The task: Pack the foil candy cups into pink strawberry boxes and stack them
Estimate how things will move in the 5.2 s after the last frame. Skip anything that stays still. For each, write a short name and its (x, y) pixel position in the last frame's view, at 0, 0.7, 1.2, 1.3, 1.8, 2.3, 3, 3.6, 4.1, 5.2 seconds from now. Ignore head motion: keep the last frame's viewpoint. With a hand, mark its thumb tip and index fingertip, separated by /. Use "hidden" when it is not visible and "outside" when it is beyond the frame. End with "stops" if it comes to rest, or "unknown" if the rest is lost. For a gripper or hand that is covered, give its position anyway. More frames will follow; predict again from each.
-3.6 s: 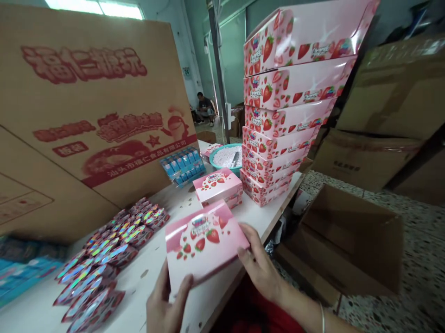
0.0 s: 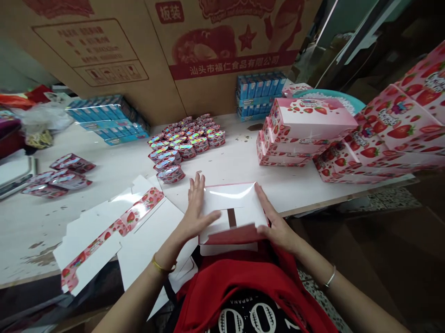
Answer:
pink strawberry box: (232, 215) (231, 214) (218, 182) (218, 175) (222, 180) (237, 177) (246, 177) stops
pair of foil candy cups: (170, 170) (170, 170) (165, 170) (167, 170) (159, 172) (238, 167) (258, 153) stops
pair of foil candy cups: hidden hidden hidden hidden hidden hidden (189, 142) (225, 170) (256, 184) (256, 184)
left hand: (218, 211)/(202, 175) (225, 213)/(199, 183) (181, 176)/(166, 154) (177, 177)/(158, 156) (170, 178)/(153, 169) (247, 181)/(239, 160) (203, 148)/(197, 133) (228, 180)/(232, 155) (205, 158)/(202, 138) (238, 171)/(240, 145)
right hand: (255, 227)/(257, 184) (246, 210)/(262, 182) (201, 234)/(193, 219) (209, 210)/(212, 208) (239, 159)/(237, 156) (260, 186)/(255, 170) (267, 185)/(265, 172) (270, 177)/(269, 165) (269, 175)/(269, 167) (246, 170)/(246, 168)

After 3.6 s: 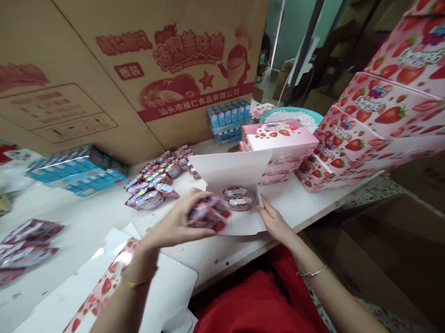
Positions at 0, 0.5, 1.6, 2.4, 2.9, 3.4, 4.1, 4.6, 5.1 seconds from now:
pink strawberry box: (235, 203) (238, 204) (236, 205) (238, 200) (236, 198) (237, 199) (241, 194) (235, 202) (227, 199)
pair of foil candy cups: (209, 214) (244, 219) stops
pair of foil candy cups: (194, 169) (194, 169) (194, 169) (195, 166) (189, 170) (230, 210) (232, 211) (221, 221) (221, 221)
left hand: (213, 225)/(214, 194) (188, 198)/(182, 177) (224, 208)/(220, 180) (205, 170)/(191, 155) (196, 177)/(184, 161) (232, 221)/(237, 196) (224, 216)/(233, 200) (220, 226)/(227, 205) (205, 199)/(201, 188)
right hand: (258, 204)/(255, 190) (257, 203)/(256, 191) (233, 201)/(234, 198) (231, 206)/(232, 188) (232, 226)/(231, 210) (239, 224)/(240, 206) (241, 225)/(241, 204) (250, 213)/(262, 189) (235, 225)/(241, 186)

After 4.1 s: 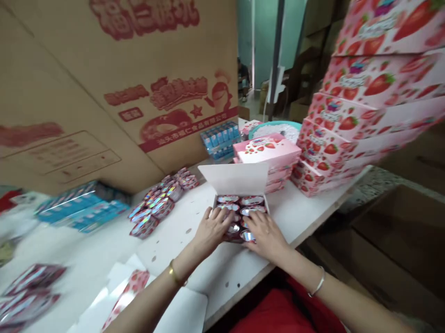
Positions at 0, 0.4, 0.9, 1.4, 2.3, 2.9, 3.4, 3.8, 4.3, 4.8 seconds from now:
pink strawberry box: (240, 208) (237, 216) (228, 215) (247, 226) (230, 223) (230, 222) (232, 222) (230, 222) (225, 229) (240, 134)
pair of foil candy cups: (232, 226) (222, 237) (222, 237) hidden hidden hidden hidden hidden hidden hidden
left hand: (227, 233)/(233, 216) (225, 244)/(228, 221) (207, 218)/(202, 208) (203, 230)/(210, 222) (233, 239)/(230, 217) (234, 239)/(226, 218) (227, 242)/(220, 220) (228, 251)/(224, 228) (214, 247)/(204, 226) (220, 153)/(208, 140)
right hand: (245, 240)/(242, 218) (251, 226)/(259, 200) (238, 241)/(239, 200) unknown

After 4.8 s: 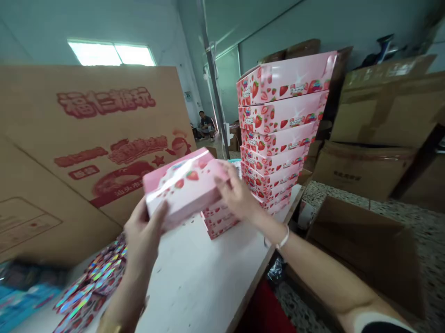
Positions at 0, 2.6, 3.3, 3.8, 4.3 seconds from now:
pink strawberry box: (185, 187) (220, 182) stops
pink strawberry box: hidden outside outside outside (157, 300)
right hand: (216, 180)/(216, 165) (150, 291)/(163, 283) outside/(174, 283) (175, 331)/(191, 269) outside

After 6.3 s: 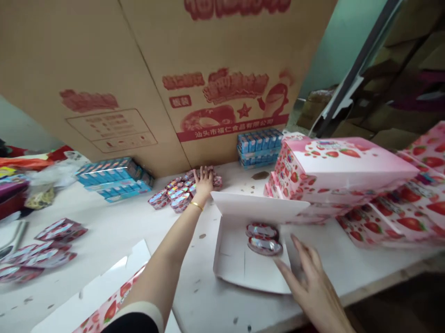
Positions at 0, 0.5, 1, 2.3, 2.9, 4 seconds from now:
pink strawberry box: (254, 245) (256, 243) (259, 257) (257, 241) (258, 235) (256, 235)
pair of foil candy cups: (207, 179) (191, 219) hidden (260, 261) stops
pair of foil candy cups: hidden hidden hidden (195, 189) (244, 231) (242, 228)
pair of foil candy cups: hidden hidden hidden hidden (183, 207) (187, 215)
left hand: (218, 185)/(213, 172) (208, 231)/(199, 201) unknown
right hand: (280, 260)/(285, 235) (278, 245)/(280, 223) (286, 242)/(283, 223) (247, 274)/(248, 235) (250, 268)/(255, 242) (256, 268)/(255, 251)

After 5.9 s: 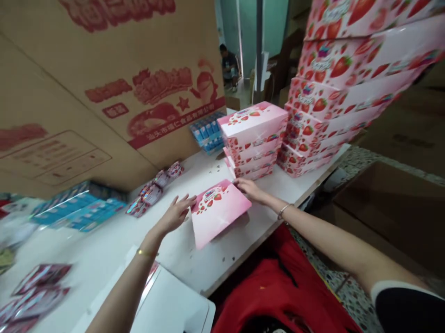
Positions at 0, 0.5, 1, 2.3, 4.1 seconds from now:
pink strawberry box: (220, 210) (215, 205) (219, 208) (218, 205) (228, 110)
left hand: (191, 208)/(197, 204) (226, 227)/(215, 204) (217, 217)/(209, 198) (210, 216)/(204, 204) (175, 201)/(176, 188)
right hand: (230, 182)/(225, 181) (234, 217)/(221, 199) (243, 213)/(239, 184) (239, 216)/(233, 193) unknown

